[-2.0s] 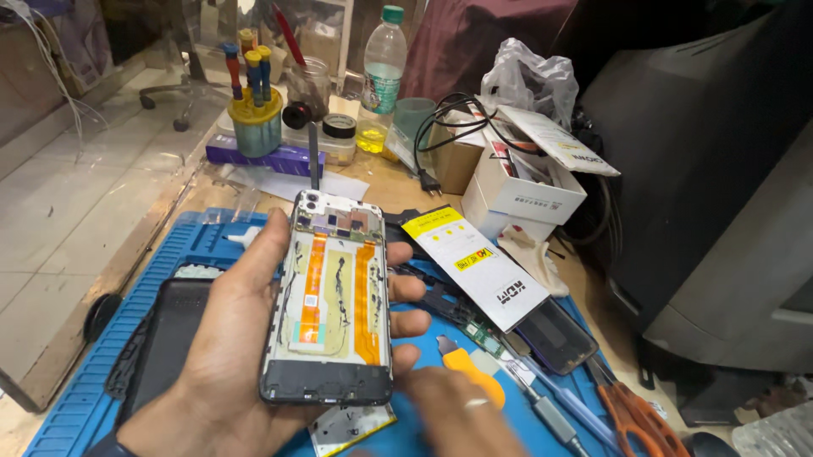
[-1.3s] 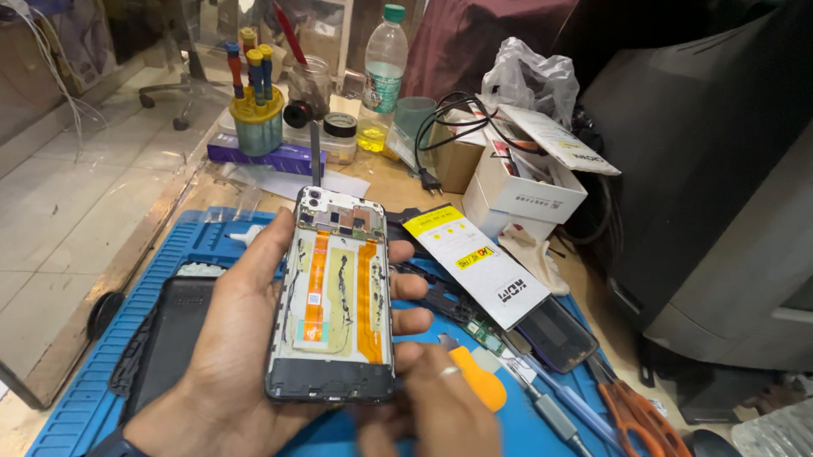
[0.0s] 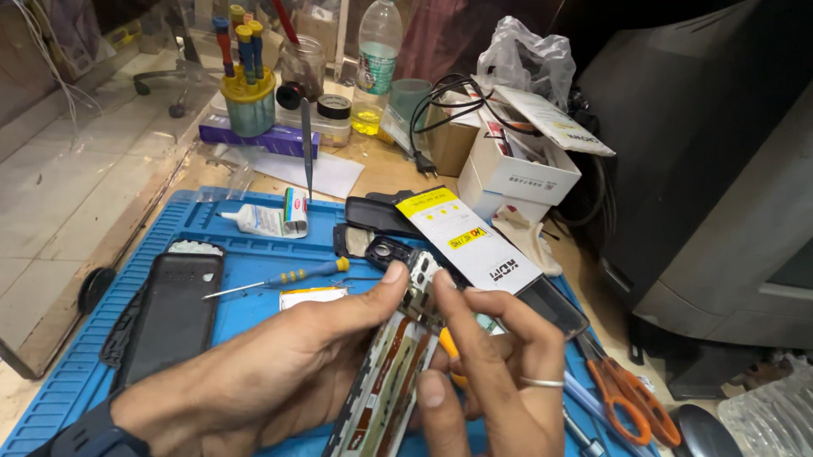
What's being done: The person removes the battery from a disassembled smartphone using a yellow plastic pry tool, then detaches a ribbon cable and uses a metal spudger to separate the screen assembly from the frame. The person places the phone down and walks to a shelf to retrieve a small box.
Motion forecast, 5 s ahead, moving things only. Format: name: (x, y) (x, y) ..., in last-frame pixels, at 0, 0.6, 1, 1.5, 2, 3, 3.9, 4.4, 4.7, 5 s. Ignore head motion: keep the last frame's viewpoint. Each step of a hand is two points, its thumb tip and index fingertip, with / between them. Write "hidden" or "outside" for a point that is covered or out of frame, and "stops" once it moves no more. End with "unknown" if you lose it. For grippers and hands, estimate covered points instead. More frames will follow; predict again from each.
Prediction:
disassembled smartphone: (387, 374) (379, 355) (375, 352) (389, 363) (402, 377) (415, 385) (417, 392) (371, 352) (370, 351) (369, 362)
left hand: (391, 268)/(466, 324) (369, 258)/(438, 305) (362, 248)/(441, 302) (380, 266)/(449, 326) (402, 292)/(474, 340) (407, 320)/(444, 384) (414, 326)/(471, 397) (360, 242)/(438, 306) (369, 242)/(444, 304) (378, 249)/(447, 314)
right hand: (428, 371)/(447, 298) (412, 373)/(419, 308) (420, 376)/(426, 328) (407, 365)/(421, 300) (422, 370)/(429, 331) (425, 371)/(444, 362) (427, 374)/(448, 376) (397, 287)/(409, 279) (397, 289)/(405, 282) (402, 294)/(412, 292)

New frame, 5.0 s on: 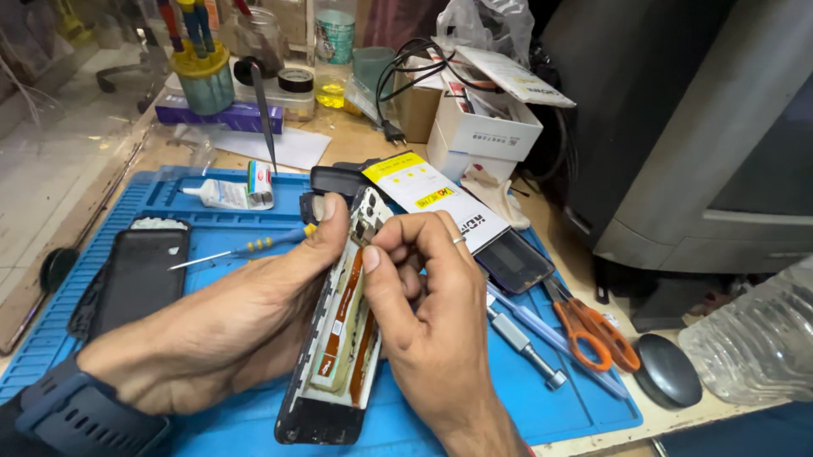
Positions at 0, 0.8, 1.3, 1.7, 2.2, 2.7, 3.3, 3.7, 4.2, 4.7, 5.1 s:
disassembled smartphone: (340, 320) (334, 320) (324, 297) (324, 299) (321, 298) (318, 299) (319, 288) (317, 285) (315, 275) (322, 280) (349, 290)
left hand: (339, 209)/(415, 271) (329, 205)/(419, 265) (298, 195)/(374, 246) (304, 192)/(387, 238) (305, 198)/(392, 250) (304, 194)/(376, 249) (292, 191)/(369, 244) (288, 189)/(370, 241) (279, 185)/(358, 230) (289, 189)/(349, 230) (365, 235)/(340, 192)
right hand: (369, 253)/(379, 252) (371, 255)/(379, 259) (376, 267)/(388, 261) (370, 251)/(386, 228) (338, 275)/(345, 241) (342, 286)/(355, 283) (322, 298)/(347, 283) (329, 299)/(353, 285) (350, 283)/(372, 279) (348, 265)/(371, 255) (368, 264)/(370, 255)

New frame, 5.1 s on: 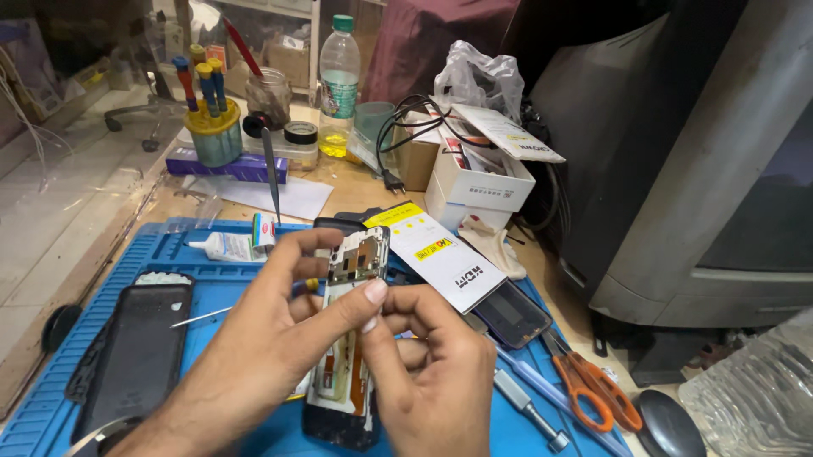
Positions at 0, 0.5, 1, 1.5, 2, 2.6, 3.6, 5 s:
disassembled smartphone: (348, 340) (305, 354) (305, 359) (305, 366) (310, 365) (302, 361) (309, 389) (300, 371)
left hand: (366, 286)/(341, 240) (311, 270)/(371, 297) (324, 252)/(378, 292) (342, 259)/(386, 309) (344, 260)/(400, 298) (329, 239)/(384, 301) (355, 277)/(404, 318) (343, 264)/(389, 298)
right hand: (368, 315)/(370, 305) (370, 313)/(387, 259) (371, 306)/(391, 286) (368, 311)/(391, 291) (365, 311)/(399, 294) (360, 315)/(376, 263) (370, 313)/(397, 309) (364, 311)/(383, 290)

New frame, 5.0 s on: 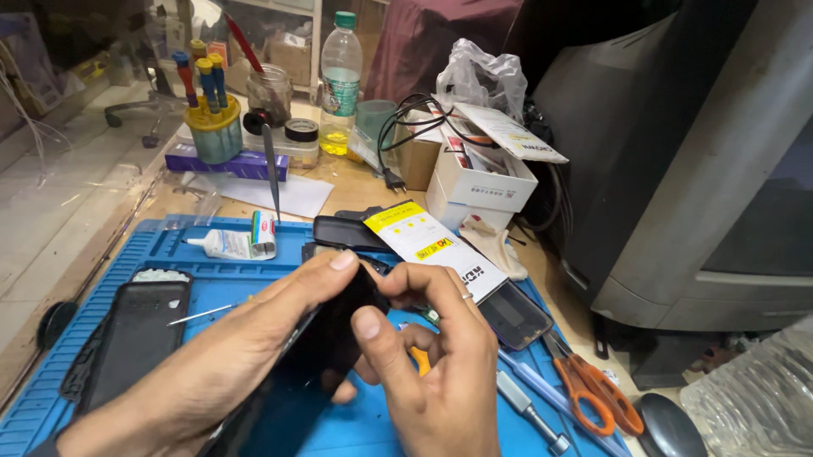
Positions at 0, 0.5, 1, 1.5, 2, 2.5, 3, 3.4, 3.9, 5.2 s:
disassembled smartphone: (299, 371) (308, 387) (300, 366) (308, 379) (308, 365) (306, 382) (304, 364) (311, 371) (309, 365) (291, 360)
left hand: (343, 263)/(388, 298) (359, 280)/(395, 308) (334, 259)/(375, 291) (354, 277)/(387, 311) (332, 258)/(374, 281) (355, 276)/(391, 313) (329, 252)/(370, 268) (348, 270)/(381, 301) (330, 252)/(379, 306) (262, 252)/(297, 251)
right hand: (364, 311)/(383, 290) (371, 315)/(397, 316) (369, 315)/(384, 289) (377, 309)/(386, 297) (381, 321)/(378, 282) (382, 308)/(381, 298) (382, 320)/(372, 278) (384, 309)/(381, 293) (395, 310)/(380, 285) (368, 310)/(362, 296)

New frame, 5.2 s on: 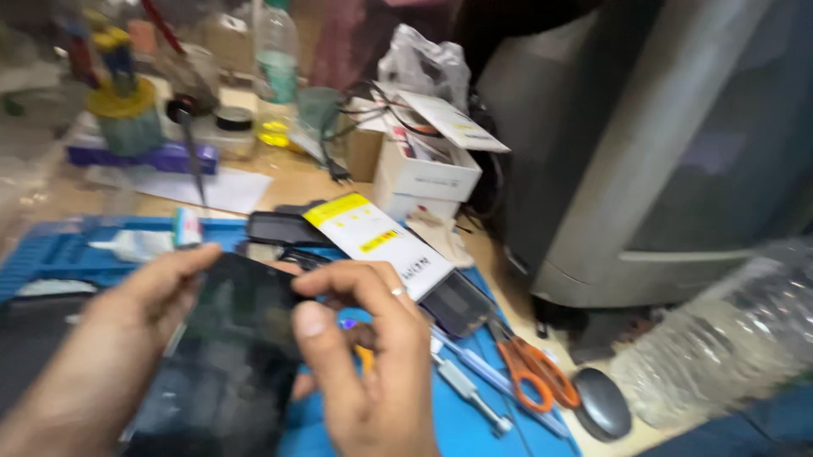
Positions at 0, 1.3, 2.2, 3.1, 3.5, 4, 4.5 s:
disassembled smartphone: (226, 368) (233, 368) (233, 353) (263, 325) (217, 315) (220, 308) (244, 300)
left hand: (191, 253)/(233, 250) (214, 239)/(282, 266) (163, 214)/(266, 231) (228, 230)/(277, 235) (184, 228)/(265, 249) (135, 225)/(270, 227) (181, 219)/(227, 231)
right hand: (307, 309)/(301, 295) (322, 304)/(322, 298) (321, 306)/(313, 317) (298, 321)/(301, 319) (342, 304)/(318, 305) (316, 314)/(308, 314) (287, 329)/(289, 328)

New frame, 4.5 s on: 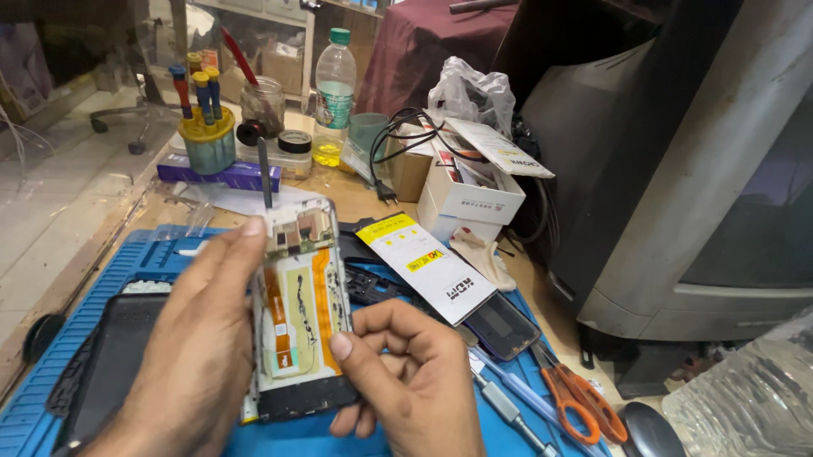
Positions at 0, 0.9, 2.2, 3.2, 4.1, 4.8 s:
disassembled smartphone: (300, 308) (241, 312) (235, 309) (200, 299) (150, 308) (161, 313)
left hand: (252, 232)/(285, 244) (231, 233)/(288, 252) (223, 231)/(271, 249) (148, 215)/(209, 216) (69, 215)/(148, 190) (93, 220)/(156, 194)
right hand: (338, 339)/(338, 338) (298, 404)/(304, 382) (354, 347)/(360, 341) (352, 351)/(366, 298) (239, 288)/(219, 241) (237, 268)/(233, 200)

